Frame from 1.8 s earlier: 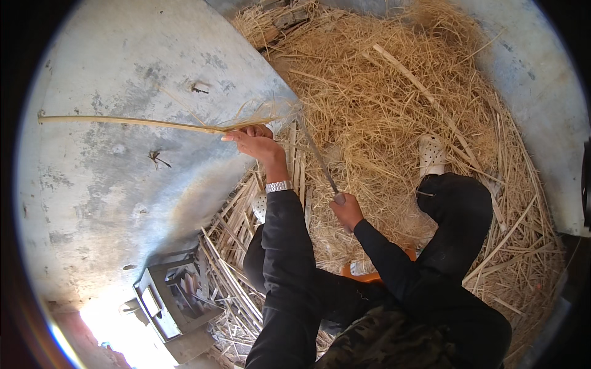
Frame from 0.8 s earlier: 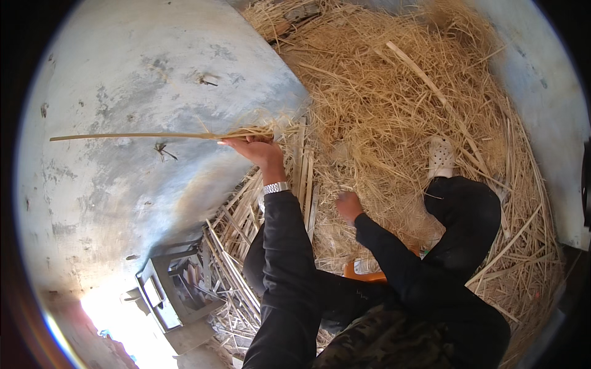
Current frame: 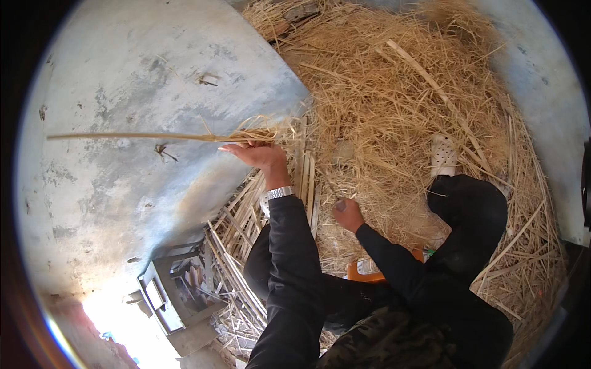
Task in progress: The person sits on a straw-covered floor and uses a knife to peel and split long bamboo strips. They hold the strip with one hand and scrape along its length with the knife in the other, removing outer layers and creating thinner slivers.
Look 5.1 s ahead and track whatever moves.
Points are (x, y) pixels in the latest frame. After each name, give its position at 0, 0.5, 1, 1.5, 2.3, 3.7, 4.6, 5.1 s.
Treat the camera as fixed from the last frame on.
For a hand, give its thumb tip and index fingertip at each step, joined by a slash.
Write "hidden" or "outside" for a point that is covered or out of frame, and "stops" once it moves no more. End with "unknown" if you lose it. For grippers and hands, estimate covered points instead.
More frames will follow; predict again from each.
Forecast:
long bamboo strip: (194, 137) (202, 130) (215, 123) (218, 122) (193, 246) (195, 94) (211, 83) (201, 101)
long machete-like knife: (329, 182) (323, 167) (334, 174) (358, 177) (385, 136) (409, 104) (321, 172) (328, 172)
left hand: (220, 147)/(229, 129) (220, 147)/(260, 139) (224, 130)/(251, 132) (220, 127)/(249, 131) (177, 264)/(204, 245) (265, 136)/(263, 125) (224, 99)/(264, 96) (202, 114)/(241, 108)
right hand: (334, 208)/(337, 207) (336, 208)/(342, 210) (344, 203)/(347, 203) (356, 209)/(357, 209) (357, 205)/(351, 202) (402, 236)/(407, 211) (331, 251)/(340, 250) (342, 222)/(348, 224)

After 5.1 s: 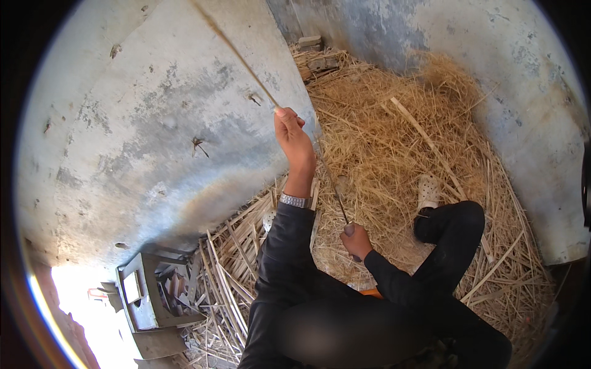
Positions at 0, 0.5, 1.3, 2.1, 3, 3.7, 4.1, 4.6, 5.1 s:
long bamboo strip: (273, 101) (245, 105) (275, 94) (291, 92) (280, 91) (279, 87) (282, 85) (260, 97) (278, 89)
long machete-like knife: (334, 189) (335, 183) (362, 188) (351, 181) (344, 184) (341, 189) (341, 165) (332, 174) (347, 178)
left hand: (274, 109)/(296, 116) (207, 91)/(242, 103) (267, 96)/(293, 118) (271, 89)/(299, 113) (268, 87)/(292, 109) (279, 86)/(293, 111) (282, 86)/(294, 111) (261, 92)/(275, 115) (273, 84)/(285, 109)
right hand: (341, 232)/(346, 235) (341, 232)/(346, 234) (361, 234)/(363, 234) (354, 224)/(357, 225) (349, 230)/(350, 227) (341, 219)/(344, 222) (342, 215)/(346, 213) (337, 217)/(339, 219) (351, 227)/(354, 227)

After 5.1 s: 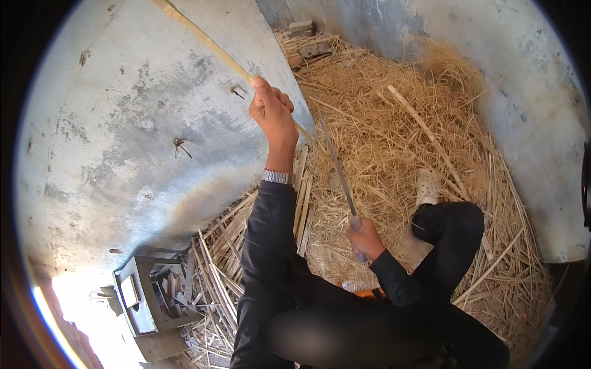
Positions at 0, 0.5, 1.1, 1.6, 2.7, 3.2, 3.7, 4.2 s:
long bamboo strip: (257, 85) (238, 89) (270, 81) (257, 86) (273, 72) (256, 79) (266, 79) (255, 97)
long machete-like knife: (341, 177) (310, 162) (332, 159) (343, 170) (346, 163) (349, 182) (340, 176) (340, 173)
left hand: (249, 79)/(266, 107) (234, 91)/(260, 113) (268, 82)/(288, 106) (251, 85)/(281, 104) (259, 72)/(291, 93) (249, 79)/(281, 97) (288, 91)/(306, 113) (274, 101)/(299, 119)
right hand: (346, 230)/(349, 230) (327, 212)/(327, 205) (342, 218)/(347, 217) (345, 211)/(346, 212) (340, 203)/(339, 203) (340, 213)/(341, 212) (338, 222)/(341, 221) (334, 216)/(337, 215)

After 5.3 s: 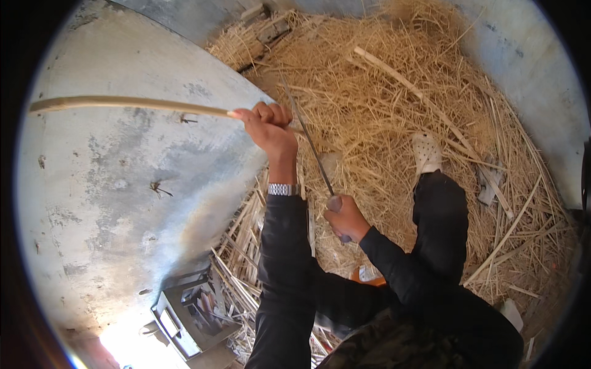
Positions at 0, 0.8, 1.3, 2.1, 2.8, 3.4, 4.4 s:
long bamboo strip: (194, 109) (203, 103) (207, 105) (201, 108) (205, 110) (213, 118) (184, 249)
long machete-like knife: (316, 157) (314, 163) (319, 167) (314, 166) (312, 157) (333, 179) (361, 217)
left hand: (227, 115)/(261, 127) (217, 120)/(250, 122) (219, 121)/(252, 122) (216, 127)/(256, 129) (216, 127)/(260, 132) (206, 124)/(248, 129) (138, 353)/(144, 338)
right hand: (328, 211)/(329, 207) (320, 215)/(330, 220) (325, 208)/(330, 212) (328, 209)/(333, 211) (326, 205)/(333, 206) (333, 210)/(338, 212) (371, 248)/(384, 248)

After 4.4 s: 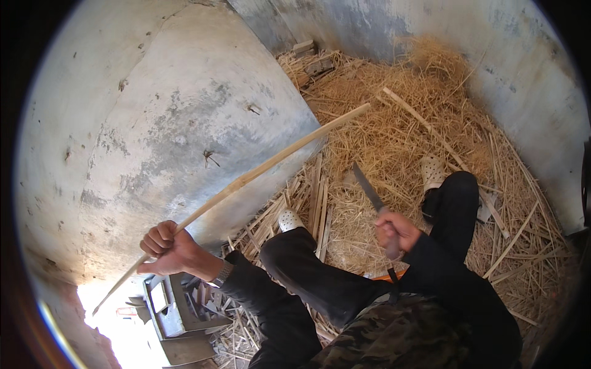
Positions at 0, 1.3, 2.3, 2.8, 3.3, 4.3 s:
long bamboo strip: (235, 185) (315, 174) (337, 210) (348, 162) (327, 160) (345, 165)
long machete-like knife: (372, 196) (502, 261) (502, 261) hidden hidden hidden
green utility knife: hidden (433, 266) (412, 178) (369, 148) (369, 121) (361, 149)
left hand: (137, 272)/(157, 254) (221, 234)/(240, 223) (249, 268)/(268, 255) (338, 255)/(322, 236) (335, 157)/(341, 161) (352, 169)/(357, 164)
right hand: (378, 223)/(388, 223) (443, 270)/(446, 267) (400, 172)/(397, 176) (348, 147)/(360, 152) (367, 125)/(358, 119) (350, 160)/(375, 153)

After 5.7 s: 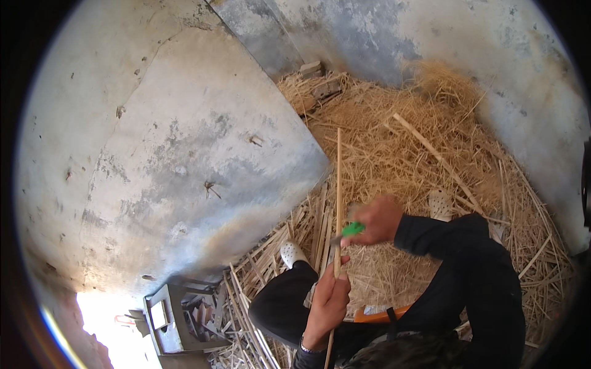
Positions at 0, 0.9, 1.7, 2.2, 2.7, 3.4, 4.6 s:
long bamboo strip: (338, 254) (345, 257) (350, 260) (351, 262) (372, 271) (338, 257) (350, 267)
green utility knife: (353, 230) (365, 199) (374, 164) (372, 190) (397, 130) (356, 231) (368, 166)
left hand: (346, 274)/(348, 258) (351, 288)/(349, 269) (353, 304)/(350, 281) (354, 309)/(347, 286) (362, 329)/(365, 307) (343, 280)/(348, 262) (352, 309)/(353, 290)
right hand: (345, 242)/(365, 223) (356, 211)/(380, 204) (360, 176)/(381, 175) (363, 196)/(380, 188) (383, 129)/(402, 143) (347, 243)/(359, 222) (356, 177)/(383, 175)

